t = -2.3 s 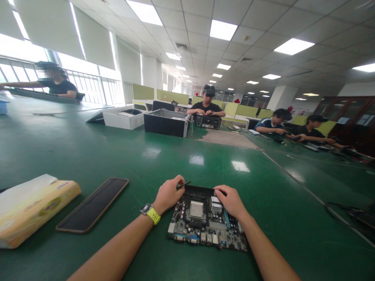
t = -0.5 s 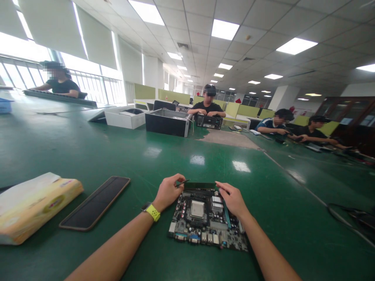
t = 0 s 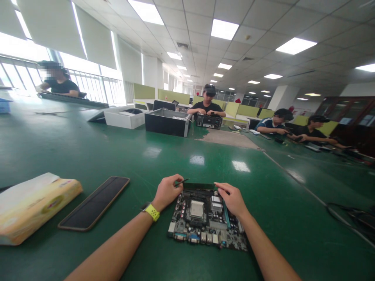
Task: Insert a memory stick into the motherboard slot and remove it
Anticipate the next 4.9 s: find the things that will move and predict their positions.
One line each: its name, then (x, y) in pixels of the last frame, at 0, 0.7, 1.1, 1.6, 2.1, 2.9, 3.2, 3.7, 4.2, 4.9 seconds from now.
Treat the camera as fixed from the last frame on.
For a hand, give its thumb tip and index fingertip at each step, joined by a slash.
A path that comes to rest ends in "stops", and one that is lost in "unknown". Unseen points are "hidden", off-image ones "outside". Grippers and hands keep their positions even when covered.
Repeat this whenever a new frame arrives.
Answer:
right hand: (220, 189)/(214, 185) (219, 189)/(214, 189) (218, 190)/(213, 190) (218, 190)/(213, 190) (218, 190)/(214, 190) (217, 190)/(213, 187) (218, 190)/(213, 186) (217, 191)/(214, 186) (217, 191)/(213, 188) (210, 194)/(206, 187)

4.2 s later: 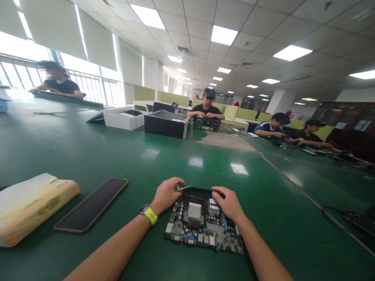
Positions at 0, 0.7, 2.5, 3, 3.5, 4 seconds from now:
right hand: (215, 193)/(211, 190) (207, 196)/(204, 189) unknown

